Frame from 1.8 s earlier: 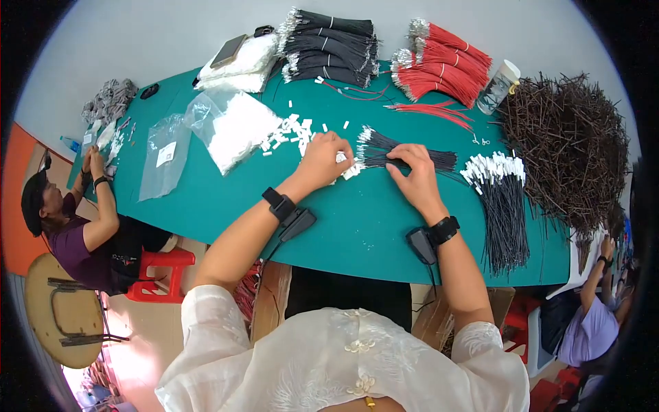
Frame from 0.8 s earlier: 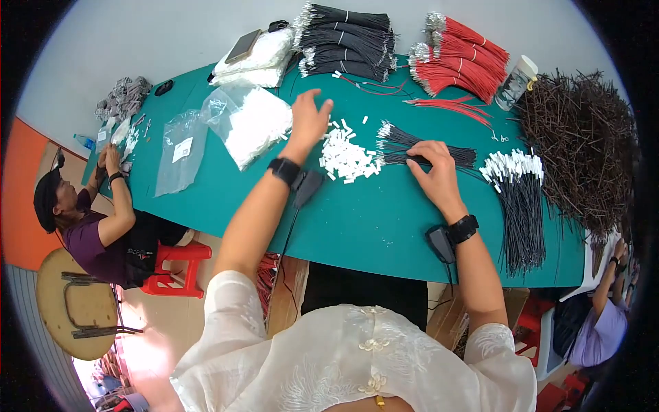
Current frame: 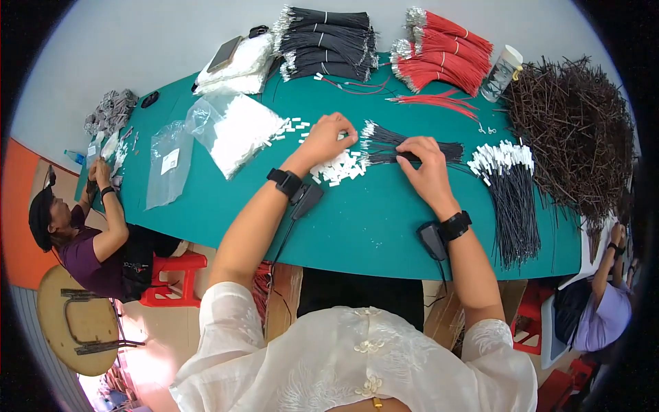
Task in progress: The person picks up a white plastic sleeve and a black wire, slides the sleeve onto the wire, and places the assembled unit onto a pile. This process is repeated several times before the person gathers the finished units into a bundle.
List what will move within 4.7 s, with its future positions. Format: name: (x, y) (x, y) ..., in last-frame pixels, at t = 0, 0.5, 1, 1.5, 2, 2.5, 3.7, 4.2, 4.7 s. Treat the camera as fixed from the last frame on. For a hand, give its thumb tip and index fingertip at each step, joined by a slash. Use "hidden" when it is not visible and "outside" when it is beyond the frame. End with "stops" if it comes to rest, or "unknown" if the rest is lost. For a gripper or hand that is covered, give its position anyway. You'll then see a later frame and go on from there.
white plastic sleeve: hidden hidden hidden hidden (339, 173) (354, 156) (369, 165) stops
left hand: (352, 139)/(352, 134) (358, 172)/(359, 163) (353, 178)/(353, 169) (347, 182)/(348, 174) (342, 178)/(344, 171) (357, 157)/(357, 153) (367, 166)/(374, 160) (364, 162)/(373, 155) (365, 163)/(371, 160)
right hand: (401, 159)/(402, 150) (394, 165)/(395, 153) (392, 162)/(392, 155) (390, 166)/(391, 164) (386, 169)/(386, 166) (388, 168)/(387, 163) (389, 168)/(389, 161) stops

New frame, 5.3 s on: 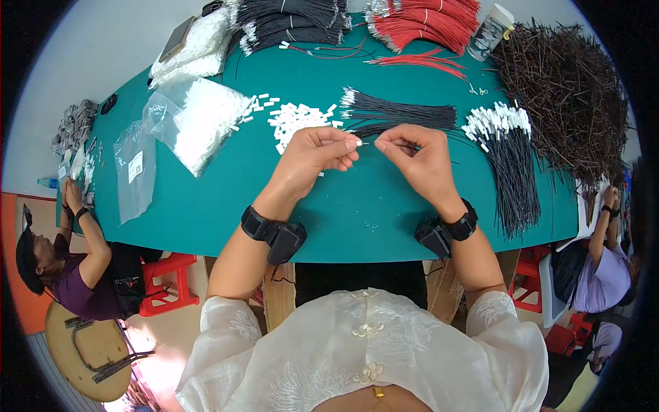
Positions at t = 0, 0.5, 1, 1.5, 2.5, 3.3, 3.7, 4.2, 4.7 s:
white plastic sleeve: (357, 143) (359, 144) (360, 145) (371, 176) stops
black wire: (414, 149) (412, 151) (411, 152) (423, 173) stops
white plastic sleeve: hidden hidden hidden hidden hidden hidden (338, 121) (354, 130) (356, 136)
left hand: (352, 142)/(357, 142) (356, 145)/(358, 142) (359, 147)/(361, 144) (346, 148)/(349, 134) (333, 133)/(328, 129) (326, 135)/(326, 131) (334, 127)/(334, 122) (351, 136)/(357, 123) (353, 138)/(358, 128)
right hand: (380, 144)/(382, 142) (377, 146)/(379, 144) (376, 146)/(378, 143) (390, 163)/(390, 154) (379, 137)/(379, 131) (374, 142)/(373, 135) (379, 137)/(377, 130) (389, 136)/(386, 128) (388, 139)/(385, 132)

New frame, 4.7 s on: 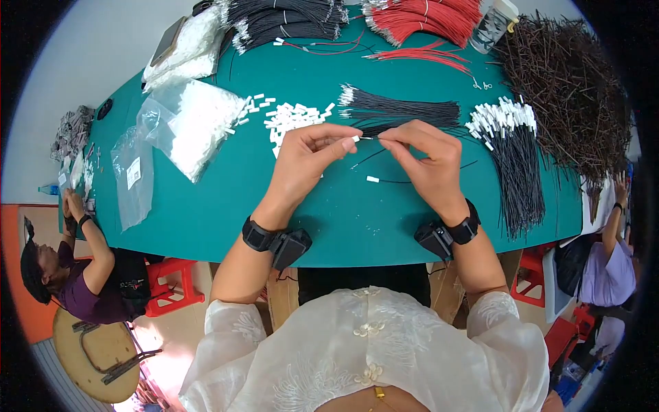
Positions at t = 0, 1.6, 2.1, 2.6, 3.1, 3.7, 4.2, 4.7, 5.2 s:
white plastic sleeve: (355, 139) (353, 139) (353, 137) (354, 139) (356, 141) (358, 144) (359, 146) (382, 187) (382, 187)
black wire: (414, 149) hidden (413, 152) (413, 153) (412, 155) (414, 154) (412, 156) (432, 171) (432, 171)
left hand: (351, 141)/(357, 131) (346, 133)/(354, 130) (346, 137)/(349, 131) (346, 139)/(351, 133) (351, 141)/(353, 134) (353, 146)/(355, 138) (356, 148)/(356, 141) (332, 138)/(327, 130) (339, 147)/(330, 134)

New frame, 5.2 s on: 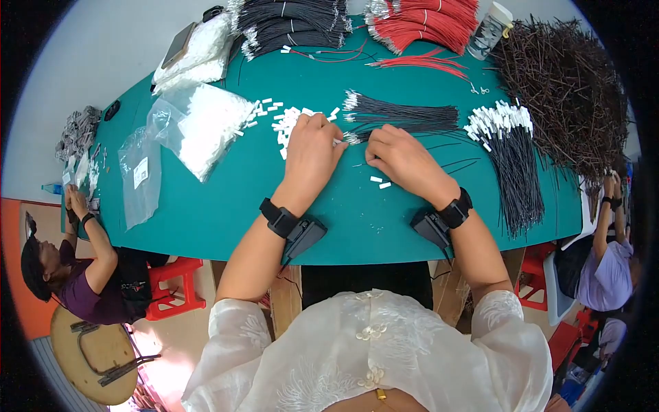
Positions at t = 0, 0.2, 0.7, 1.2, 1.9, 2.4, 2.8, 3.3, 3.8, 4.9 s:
white plastic sleeve: hidden hidden (346, 125) (354, 132) (357, 137) (356, 137) (357, 139) (363, 145) (366, 146) (382, 175)
black wire: (393, 152) (395, 154) (408, 146) (415, 147) (416, 147) (414, 147) (414, 149) (412, 153) (413, 152) (431, 169)
left hand: (344, 148)/(335, 137) (338, 147)/(329, 135) (344, 132)/(347, 133) (339, 126)/(363, 134) (344, 136)/(362, 132) (352, 140)/(358, 128) (355, 142)/(357, 131) (358, 150)/(358, 141) (357, 145)/(357, 138) (351, 141)/(348, 132)
right hand: (373, 163)/(375, 157) (374, 163)/(376, 158) (383, 146)/(380, 143) (388, 141)/(387, 135) (391, 139)/(389, 133) (389, 140)/(388, 135) (388, 143)/(388, 139) (384, 146)/(383, 141) (385, 151)/(386, 144) (379, 140)/(380, 135)

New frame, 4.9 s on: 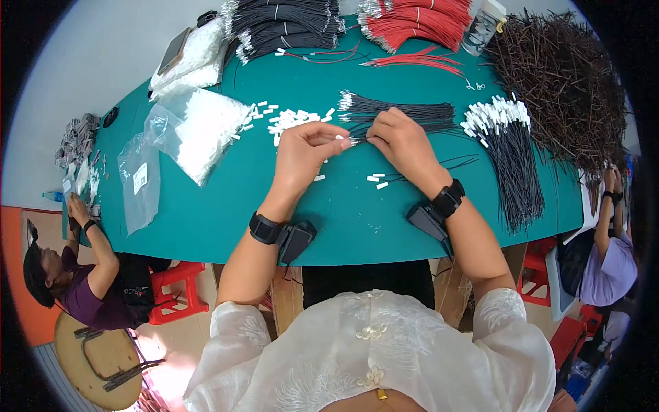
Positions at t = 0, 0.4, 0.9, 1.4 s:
left hand: (346, 141)/(343, 132) (337, 129)/(343, 130) (338, 130)/(342, 129) (343, 133)/(345, 125)

